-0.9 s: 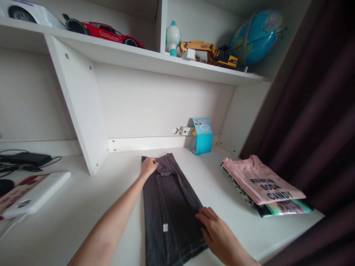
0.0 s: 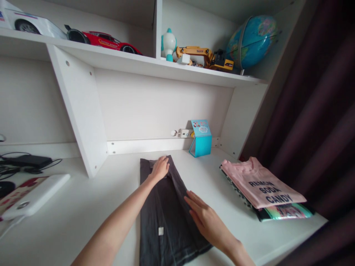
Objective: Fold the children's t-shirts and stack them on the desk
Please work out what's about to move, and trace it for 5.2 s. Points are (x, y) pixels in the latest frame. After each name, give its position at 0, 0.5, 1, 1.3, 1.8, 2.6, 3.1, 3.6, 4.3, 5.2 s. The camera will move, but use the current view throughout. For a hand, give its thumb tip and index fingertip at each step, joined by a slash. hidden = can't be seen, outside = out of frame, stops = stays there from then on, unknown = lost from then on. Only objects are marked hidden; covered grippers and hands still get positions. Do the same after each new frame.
dark gray printed t-shirt: (168, 208) (165, 208) (165, 211) (164, 214) (165, 214) (165, 213) (167, 212) (168, 205) (170, 198) (171, 194)
left hand: (168, 165)/(169, 160) (171, 167)/(167, 160) (158, 178)/(159, 175) (158, 173)/(158, 178) (158, 173)/(157, 177) (164, 179)/(166, 172) outside/(168, 243) unknown
right hand: (191, 213)/(183, 200) (185, 261)/(185, 220) (185, 263)/(185, 222) (186, 263)/(184, 223) (186, 263)/(185, 222) (186, 263)/(184, 222) outside/(195, 238) unknown

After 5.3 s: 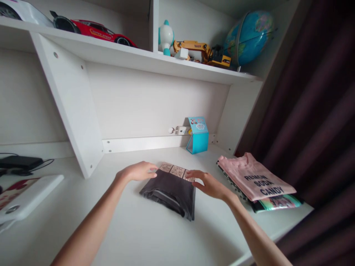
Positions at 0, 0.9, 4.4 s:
dark gray printed t-shirt: (172, 191) (173, 207) outside
pile of assorted t-shirts: (257, 183) (257, 183) (8, 218)
right hand: (194, 184)/(186, 181) (170, 206)/(170, 186) (92, 186)/(97, 176)

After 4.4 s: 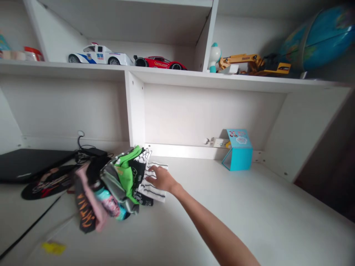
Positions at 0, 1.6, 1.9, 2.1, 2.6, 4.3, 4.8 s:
white t-shirt with black stripes: (153, 185) (142, 200) (140, 159) (156, 150) (220, 207) (249, 246) (246, 211)
pile of assorted t-shirts: (114, 188) (128, 185) stops
right hand: (146, 179)/(148, 172) (146, 175)/(143, 174) (144, 127)/(143, 125) (170, 108)/(166, 106) (257, 212)/(259, 220) outside unknown

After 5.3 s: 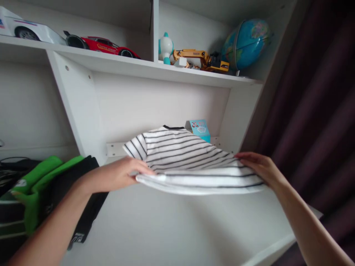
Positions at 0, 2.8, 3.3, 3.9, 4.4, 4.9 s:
white t-shirt with black stripes: (186, 161) (187, 208) (193, 208) (182, 214) (184, 214) (175, 218)
left hand: (146, 182)/(158, 180) (151, 152)/(149, 154) (167, 160)/(167, 161) (165, 177)/(162, 168) (164, 177)/(164, 169) (159, 171)/(156, 160)

